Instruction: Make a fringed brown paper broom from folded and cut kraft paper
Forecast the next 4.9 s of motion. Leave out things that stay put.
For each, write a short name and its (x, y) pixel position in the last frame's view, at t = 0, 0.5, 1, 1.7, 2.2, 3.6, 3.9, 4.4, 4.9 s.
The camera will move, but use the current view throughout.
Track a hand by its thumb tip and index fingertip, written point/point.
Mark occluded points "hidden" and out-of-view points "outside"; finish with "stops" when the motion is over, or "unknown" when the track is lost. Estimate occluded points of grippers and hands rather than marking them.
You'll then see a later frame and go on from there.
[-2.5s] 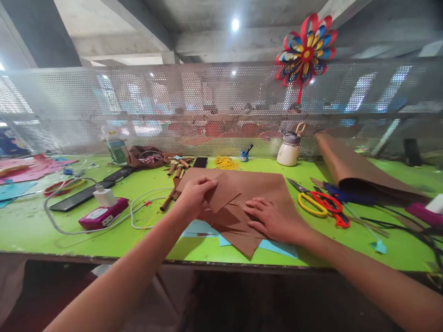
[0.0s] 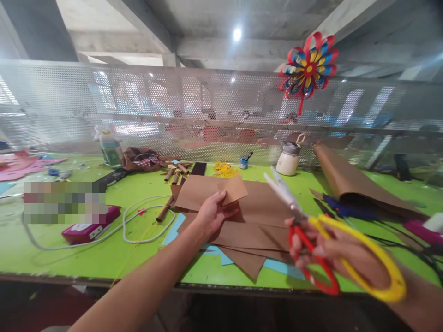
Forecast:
red and yellow scissors: (320, 237) (294, 254) (290, 253) (291, 254) (289, 255) (273, 236) (274, 236) (274, 237) (269, 230)
right hand: (316, 250)/(292, 226) (286, 262)/(266, 247) (282, 261)/(266, 247) (281, 261)/(265, 247) (282, 264)/(265, 249) (265, 219)/(253, 228) (271, 213)/(254, 227) (268, 215)/(255, 228) (266, 206)/(252, 221)

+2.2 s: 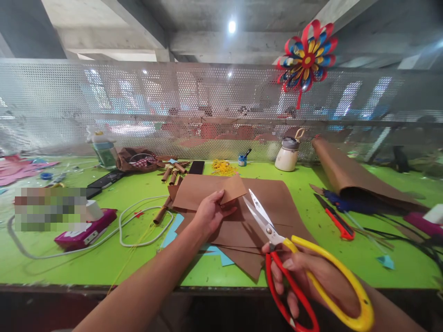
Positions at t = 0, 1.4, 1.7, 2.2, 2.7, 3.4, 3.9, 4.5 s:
small brown paper piece: (233, 189) (235, 190) (235, 190) (236, 190) (238, 192) (239, 193) (239, 194) (244, 199)
red and yellow scissors: (291, 255) (273, 236) (274, 236) (274, 237) (268, 230) (265, 228) (267, 224) (288, 195)
left hand: (224, 193)/(226, 191) (227, 196)/(230, 194) (228, 196)/(230, 195) (228, 197)/(231, 197) (230, 197)/(232, 198) (231, 198)/(233, 198) (232, 198)/(234, 198) (240, 200)/(241, 203)
right hand: (283, 264)/(266, 249) (265, 218)/(253, 228) (271, 212)/(254, 227) (269, 214)/(255, 228) (266, 205)/(252, 220) (265, 206)/(252, 222) (265, 203)/(253, 217) (287, 195)/(290, 190)

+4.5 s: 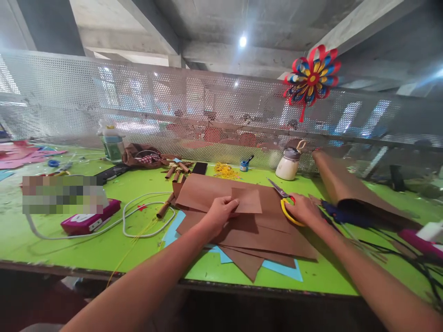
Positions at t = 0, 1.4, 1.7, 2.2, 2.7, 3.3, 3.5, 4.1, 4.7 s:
small brown paper piece: (246, 200) (232, 192) (229, 188) (255, 210) (255, 215) (252, 210) (251, 209) (244, 210) (240, 216)
red and yellow scissors: (287, 201) (258, 214) (258, 213) (274, 223) stops
left hand: (241, 201)/(243, 204) (226, 195)/(228, 193) (225, 190)/(224, 191) (249, 206)/(243, 212) (251, 213)/(246, 215) (247, 209)/(242, 213) (248, 208)/(242, 212) (246, 206)/(246, 203) (236, 207)/(228, 210)
right hand: (286, 201)/(289, 197) (260, 215)/(253, 208) (263, 218)/(256, 214) (257, 196)/(255, 200) (255, 210)/(261, 215) (259, 209)/(260, 213) (259, 210)/(263, 214) (253, 210)/(266, 216) (256, 205)/(260, 215)

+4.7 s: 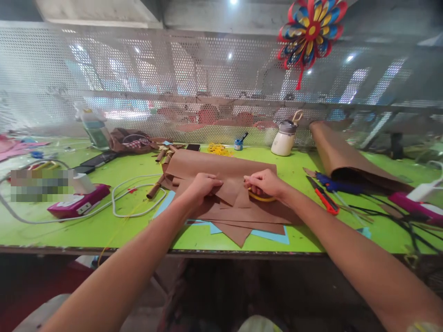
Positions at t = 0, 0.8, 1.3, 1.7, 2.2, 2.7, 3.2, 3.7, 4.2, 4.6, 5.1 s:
small brown paper piece: (229, 192) (215, 177) (220, 185) (212, 192) (232, 180) (236, 186) (237, 187) (238, 190) (240, 195) (238, 195) (242, 198)
left hand: (225, 184)/(217, 188) (200, 179)/(201, 179) (205, 188)/(208, 190) (215, 187)/(214, 193) (226, 173)/(228, 175) (232, 177)/(231, 178) (232, 179)/(235, 174) (232, 180)/(236, 176) (236, 182)/(235, 191) (236, 182)/(232, 195) (238, 186)/(238, 192)
right hand: (245, 181)/(250, 190) (261, 197)/(252, 184) (262, 193)/(254, 182) (260, 198)/(248, 187) (245, 174)/(242, 180) (245, 175)/(249, 184) (246, 176)/(242, 175) (248, 180)/(246, 177) (247, 184)/(243, 181) (250, 186)/(240, 179) (241, 184)/(244, 188)

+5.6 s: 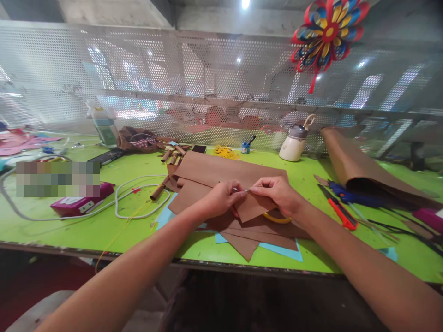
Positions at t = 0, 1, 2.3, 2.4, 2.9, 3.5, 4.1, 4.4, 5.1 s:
small brown paper piece: (255, 207) (247, 209) (252, 203) (252, 204) (251, 207) (265, 208) (251, 221) (245, 207) (243, 207)
left hand: (249, 194)/(244, 198) (248, 194)/(242, 202) (247, 195)/(237, 200) (247, 195)/(236, 200) (243, 197)/(237, 203) (243, 203)/(247, 200) (248, 205)/(246, 208) (237, 213)/(237, 215) (235, 214)/(236, 217)
right hand: (252, 191)/(254, 193) (249, 190)/(252, 195) (256, 187)/(260, 192) (257, 186)/(261, 193) (253, 192)/(253, 194) (262, 201)/(247, 192) (252, 210)/(250, 212) (251, 213)/(253, 217) (251, 215)/(249, 218)

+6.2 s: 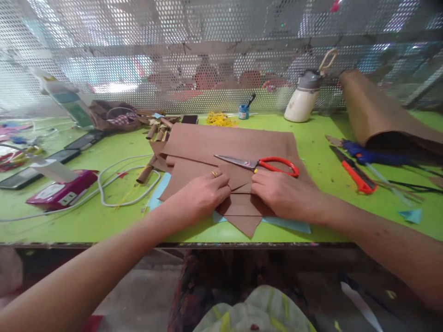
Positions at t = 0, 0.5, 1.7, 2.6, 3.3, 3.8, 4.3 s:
left hand: (225, 200)/(222, 204) (235, 172)/(225, 181) (240, 183)/(226, 198) (239, 184)/(229, 194) (235, 177)/(229, 188) (245, 193)/(247, 201) (240, 191)/(239, 193)
right hand: (259, 195)/(262, 201) (258, 191)/(262, 198) (253, 184)/(252, 188) (253, 182)/(256, 188) (268, 166)/(257, 164) (258, 189)/(253, 191) (247, 192)/(245, 194)

